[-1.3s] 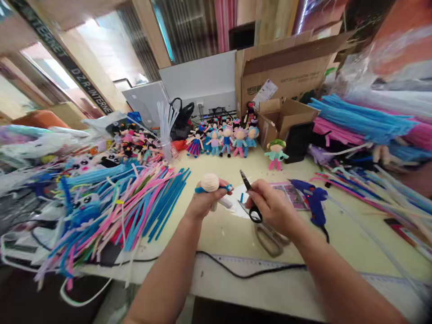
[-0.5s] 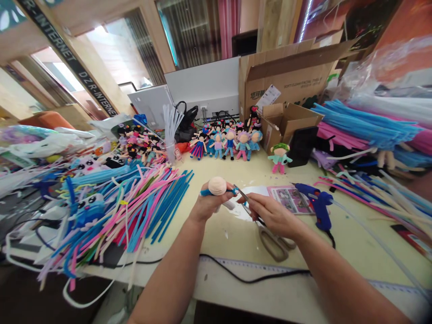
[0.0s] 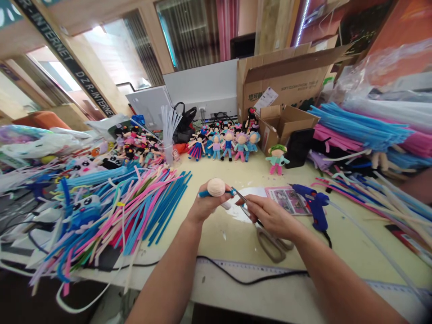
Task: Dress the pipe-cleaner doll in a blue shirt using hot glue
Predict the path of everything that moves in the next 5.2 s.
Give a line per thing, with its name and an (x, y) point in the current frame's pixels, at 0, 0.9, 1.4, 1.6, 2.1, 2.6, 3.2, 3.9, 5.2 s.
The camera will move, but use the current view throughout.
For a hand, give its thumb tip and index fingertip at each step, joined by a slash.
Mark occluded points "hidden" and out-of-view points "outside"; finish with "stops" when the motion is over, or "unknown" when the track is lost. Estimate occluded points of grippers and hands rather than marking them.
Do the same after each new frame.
black-handled scissors: (247, 204) (246, 200) (246, 199) (246, 196) (246, 197) (246, 197) (244, 200) (247, 201) (267, 201)
left hand: (233, 196)/(229, 191) (232, 195)/(229, 191) (233, 194)/(230, 191) (233, 194)/(230, 191) (233, 195)/(230, 191) (233, 193)/(228, 190) (234, 189)/(228, 187) stops
right hand: (247, 202)/(236, 206) (248, 202)/(237, 201) (248, 201)/(239, 198) (249, 201)/(240, 198) (250, 201)/(240, 196) (249, 201)/(243, 199) (244, 204)/(245, 206) (245, 201)/(243, 206) (268, 197)/(264, 194)

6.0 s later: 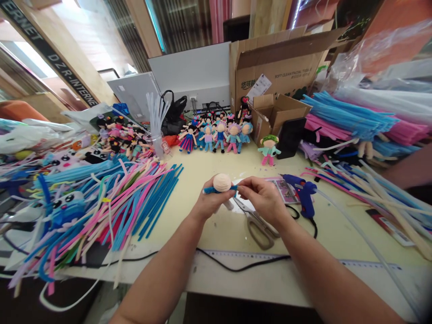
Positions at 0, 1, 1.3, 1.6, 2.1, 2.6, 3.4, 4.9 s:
right hand: (238, 188)/(237, 191) (238, 189)/(236, 194) (238, 189)/(238, 177) (238, 188)/(236, 190) (238, 189)/(237, 185) (243, 182)/(243, 180) (240, 182)/(241, 185) (243, 183)/(241, 184)

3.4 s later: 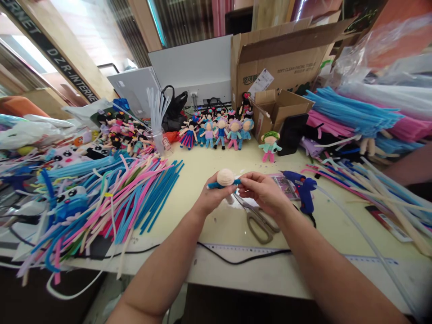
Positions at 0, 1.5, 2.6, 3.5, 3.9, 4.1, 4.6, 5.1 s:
pipe-cleaner doll with blue shirt: (225, 184) (228, 182) (229, 178) (229, 178) (230, 175) (226, 173) (224, 173) (219, 170)
left hand: (238, 188)/(233, 182) (236, 189)/(236, 183) (237, 182)/(233, 177) (222, 175)/(218, 172) (230, 181)/(232, 178) (230, 179)/(233, 179) (230, 179)/(229, 177) (224, 174)/(224, 173)
right hand: (240, 178)/(241, 181) (244, 179)/(242, 180) (239, 179)/(239, 174) (228, 190)/(230, 199) (228, 189)/(232, 195) (229, 188)/(229, 193) (239, 178)/(244, 180) (242, 185)/(234, 179)

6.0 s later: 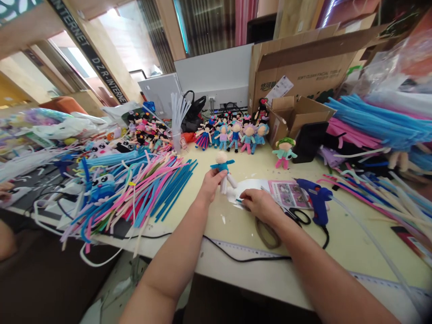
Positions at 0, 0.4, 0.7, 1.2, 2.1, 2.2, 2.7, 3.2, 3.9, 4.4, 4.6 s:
pipe-cleaner doll with blue shirt: (222, 168) (216, 168) (211, 172) (211, 194) (228, 182) stops
large beige-handled scissors: (260, 221) (260, 221) (260, 221) (259, 217) (272, 231) (272, 231) (263, 233) (264, 235) (269, 232) (273, 238) (271, 240)
short blue pipe-cleaner piece: (240, 201) (238, 215) (238, 215) (238, 215) (244, 195) (243, 191) (245, 192) (246, 196) (249, 198) (251, 202) (250, 198)
left hand: (228, 171)/(227, 172) (227, 170)/(227, 170) (226, 170)/(226, 170) (227, 188)/(222, 187) (242, 201)/(245, 197) (242, 198)/(244, 192) (242, 197)/(240, 202) (241, 201)/(240, 204) (245, 200)/(244, 206) (246, 203)/(245, 209) (243, 198)/(243, 204)
right hand: (244, 200)/(239, 199) (251, 189)/(254, 196) (271, 218)/(271, 222) (271, 229)/(266, 215) (274, 245)/(263, 220) (272, 248)/(260, 222) (254, 242)/(251, 226) (253, 243)/(252, 226) (260, 235)/(257, 227) (264, 234)/(260, 229) (266, 238)/(259, 230)

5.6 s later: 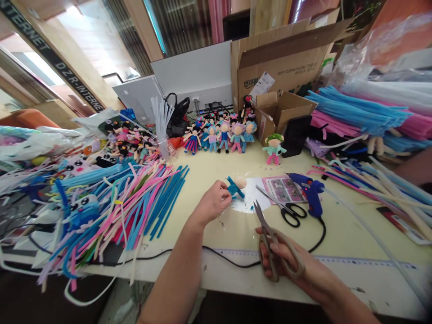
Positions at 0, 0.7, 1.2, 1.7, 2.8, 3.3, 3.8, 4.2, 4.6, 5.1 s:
large beige-handled scissors: (267, 231) (254, 237) (254, 237) (255, 236) (266, 241) (289, 253) (338, 246) (349, 236) (355, 238) (355, 238)
short blue pipe-cleaner piece: hidden (238, 198) (239, 199) (240, 200) hidden (241, 228) stops
left hand: (230, 197)/(232, 204) (234, 199)/(236, 206) (235, 201)/(238, 208) (236, 202)/(239, 207) (236, 220)/(234, 222) (236, 208)/(240, 211) (229, 193)/(228, 193) (226, 190)/(223, 189) (222, 185)/(218, 187) (230, 199)/(225, 195)
right hand: (270, 240)/(257, 232) (250, 241)/(245, 234) (247, 242)/(245, 233) (247, 241)/(246, 233) (265, 239)/(255, 241) (282, 260)/(279, 249) (339, 266)/(341, 245) (359, 255)/(353, 238) (323, 221)/(323, 206) (315, 212)/(316, 208)

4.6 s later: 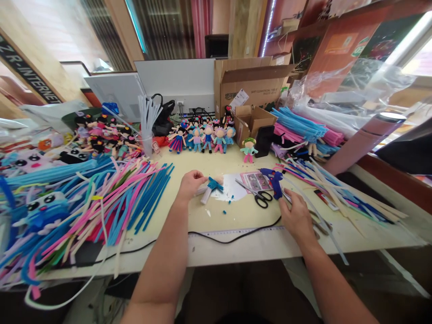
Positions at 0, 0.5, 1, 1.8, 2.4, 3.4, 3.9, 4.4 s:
pipe-cleaner doll with blue shirt: (213, 184) (215, 184) (206, 163) (208, 170) (208, 169) (209, 169) (214, 171) (216, 172)
blue hot glue gun: (274, 177) (274, 177) (274, 177) (274, 177) (274, 177) (275, 169) (238, 167) (238, 170)
left hand: (208, 178)/(203, 180) (214, 190)/(210, 187) (216, 165)/(212, 168) (214, 170)/(212, 172) (215, 171)/(212, 173) (214, 172)/(212, 172) (215, 175)/(214, 175) (218, 175)/(217, 176)
right hand: (282, 199)/(282, 189) (277, 194)/(278, 191) (248, 199)/(245, 200) (232, 203)/(231, 201) (235, 196)/(229, 195) (266, 174)/(267, 175) (230, 172)/(231, 176) (231, 175)/(232, 178)

